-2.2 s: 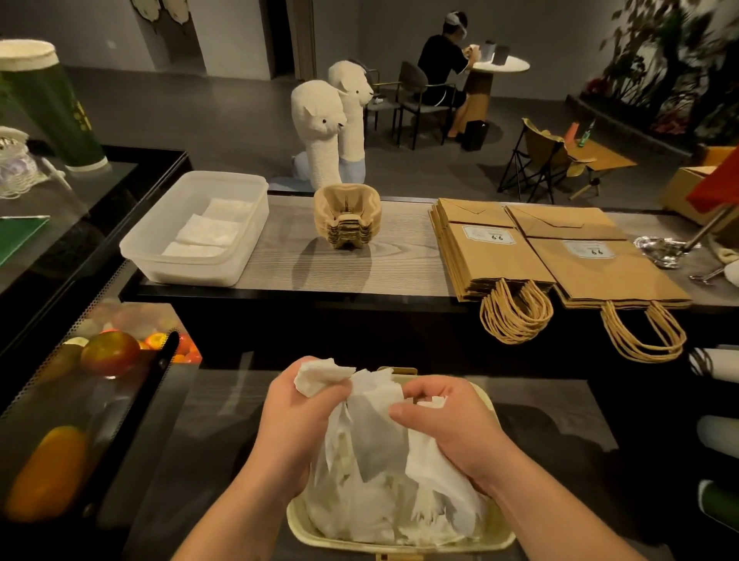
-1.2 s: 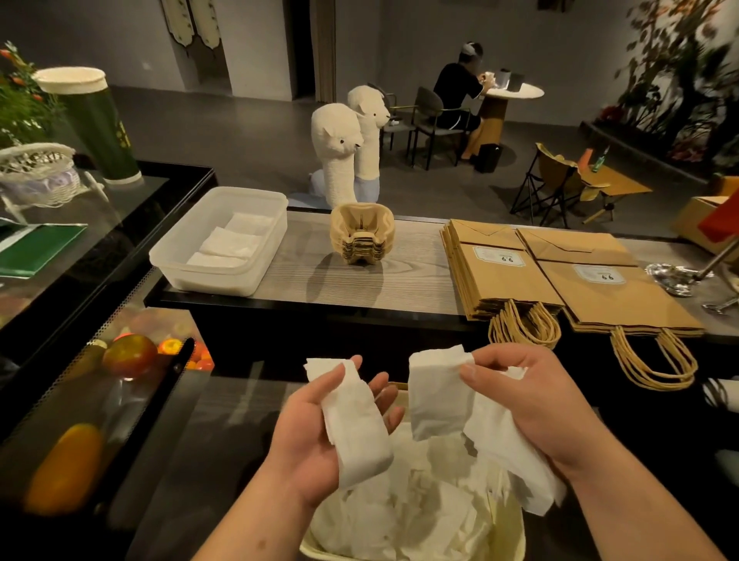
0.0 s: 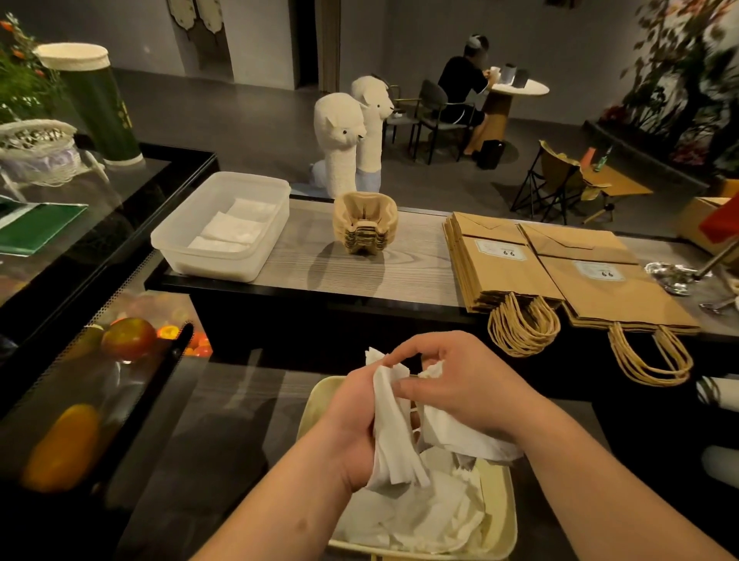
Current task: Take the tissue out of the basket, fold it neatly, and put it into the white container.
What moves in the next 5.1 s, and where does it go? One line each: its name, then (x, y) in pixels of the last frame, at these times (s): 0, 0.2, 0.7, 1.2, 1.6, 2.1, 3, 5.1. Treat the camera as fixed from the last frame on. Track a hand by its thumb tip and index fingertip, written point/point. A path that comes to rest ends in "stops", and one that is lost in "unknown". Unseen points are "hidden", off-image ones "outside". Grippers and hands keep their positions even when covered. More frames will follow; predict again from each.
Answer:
bunch of white tissues: (410, 426) (409, 427) (396, 414) (417, 410) (409, 384) (416, 382) (389, 397) hidden
left hand: (408, 362)/(436, 380) (414, 368)/(437, 386) (369, 354)/(359, 372) (382, 338)/(415, 358) (395, 340)/(387, 334) (402, 346)/(399, 339) (357, 307)/(393, 293) unknown
right hand: (388, 385)/(382, 363) (383, 390)/(382, 364) (386, 460)/(380, 389) (436, 375)/(418, 382) (426, 370)/(418, 389) (432, 344)/(427, 338) (386, 362)/(393, 365) unknown

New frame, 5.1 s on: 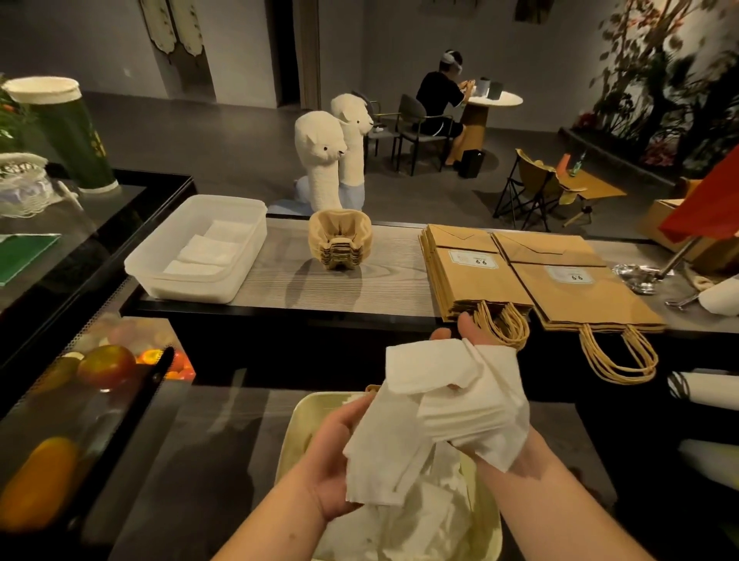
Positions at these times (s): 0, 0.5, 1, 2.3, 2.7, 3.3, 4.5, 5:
bunch of white tissues: hidden hidden (378, 439) (395, 437) (391, 428) (402, 434) (386, 442) (346, 449)

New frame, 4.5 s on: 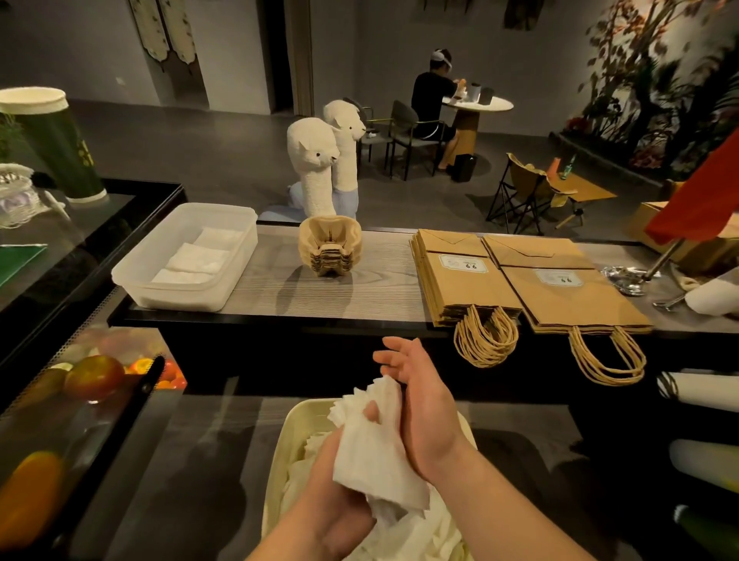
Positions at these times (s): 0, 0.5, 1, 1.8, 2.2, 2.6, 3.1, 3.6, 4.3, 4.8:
bunch of white tissues: (376, 449) (335, 458) (353, 448) (363, 443) (347, 407) (341, 284) (340, 279) (344, 286) stops
right hand: (408, 341)/(379, 343) (330, 499)/(331, 433) (426, 405)/(420, 415) (378, 464)/(341, 380) (364, 416)/(329, 387) (355, 296)/(361, 268) (346, 306)/(354, 256) (353, 311)/(351, 256) (349, 302)/(352, 257) (347, 302)/(352, 257)

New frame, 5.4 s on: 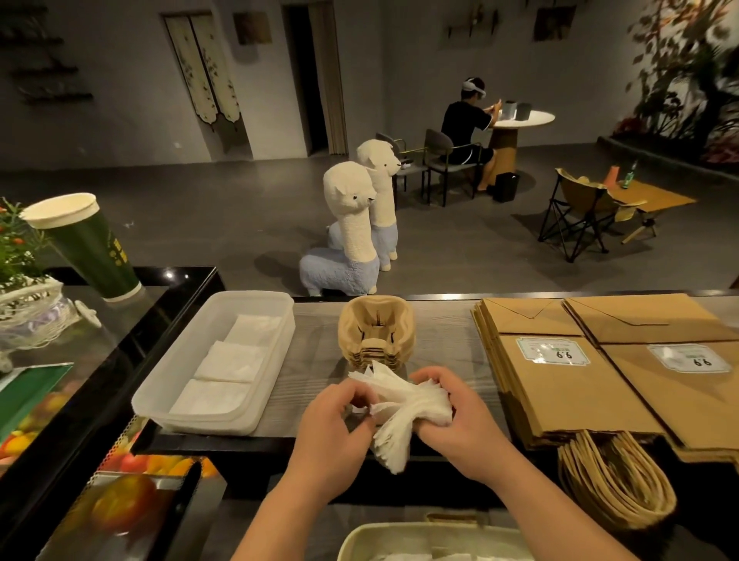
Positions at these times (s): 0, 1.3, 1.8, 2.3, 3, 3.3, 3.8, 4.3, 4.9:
bunch of white tissues: (401, 409) (410, 405) (405, 427) (398, 419) (394, 387) (402, 386) (403, 386) (399, 405) (407, 416)
left hand: (383, 417)/(382, 410) (375, 399)/(378, 392) (298, 366)/(300, 368) (388, 397)/(389, 392) (403, 376)/(386, 361) (378, 368)/(379, 366) (376, 368)/(378, 365) (282, 339)/(285, 339) (381, 388)/(386, 394)
right hand: (411, 423)/(407, 385) (424, 426)/(422, 380) (431, 440)/(411, 425) (405, 427)/(408, 399) (422, 362)/(421, 365) (421, 360)/(418, 361) (397, 413)/(407, 354) (419, 420)/(407, 398) (413, 424)/(409, 395)

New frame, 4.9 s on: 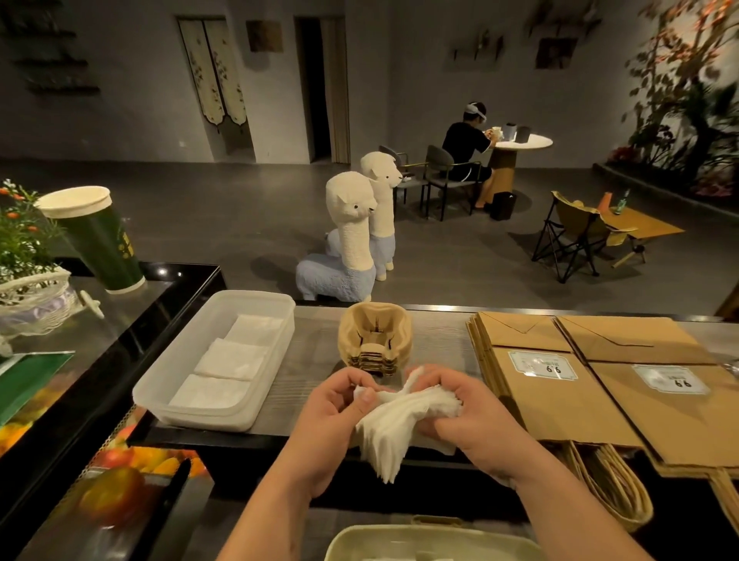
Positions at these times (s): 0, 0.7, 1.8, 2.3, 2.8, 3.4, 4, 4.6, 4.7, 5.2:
bunch of white tissues: (402, 419) (405, 388) (393, 409) (372, 399) (360, 391) (367, 392) (394, 397) (393, 392) stops
left hand: (379, 390)/(383, 396) (398, 414)/(396, 355) (390, 398)/(389, 376) (367, 390)/(362, 367) (356, 383)/(345, 361) (361, 388)/(351, 369) (380, 417)/(378, 379) (373, 408)/(378, 367) (371, 408)/(385, 372) (377, 401)/(374, 356)
right hand: (407, 427)/(405, 399) (413, 400)/(416, 359) (397, 376)/(404, 365) (376, 396)/(402, 368) (385, 391)/(394, 398) (374, 387)/(408, 369) (408, 408)/(408, 370) (403, 397)/(405, 368) (404, 379)/(406, 365) (376, 429)/(396, 357)

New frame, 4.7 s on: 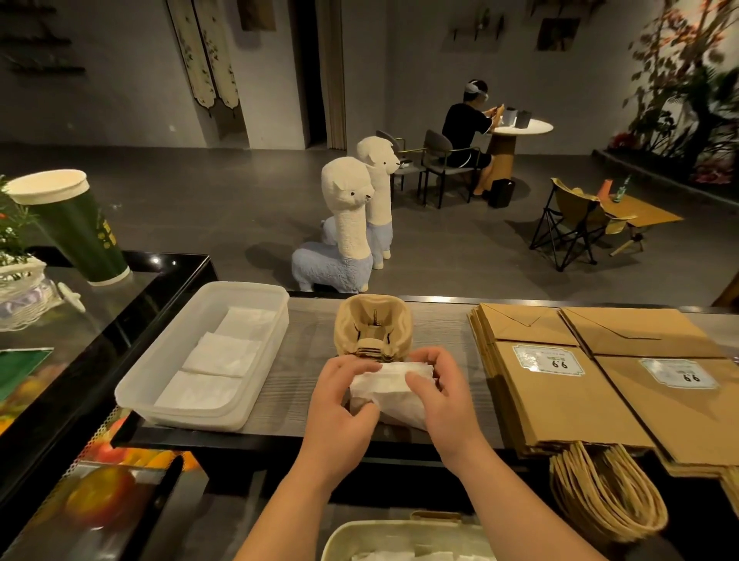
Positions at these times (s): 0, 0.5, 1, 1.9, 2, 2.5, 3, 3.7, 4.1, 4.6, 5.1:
bunch of white tissues: (393, 391) (392, 387) (361, 423) (238, 295) (245, 280) (228, 312) (229, 318) (229, 323) (228, 324) (238, 332) (238, 332)
left hand: (370, 406)/(385, 369) (376, 399)/(373, 353) (346, 410)/(341, 347) (170, 294)/(156, 285) (195, 317)/(199, 302) (241, 369)/(247, 360) (246, 371)/(249, 355) (247, 369)/(248, 355) (237, 356)/(242, 348) outside outside
right hand: (404, 375)/(407, 361) (375, 430)/(396, 353) (385, 433)/(371, 362) (274, 294)/(237, 287) (276, 281)/(241, 273) (260, 303)/(224, 307) (249, 305)/(232, 304) (236, 329)/(230, 307) (234, 316)/(230, 306) outside outside

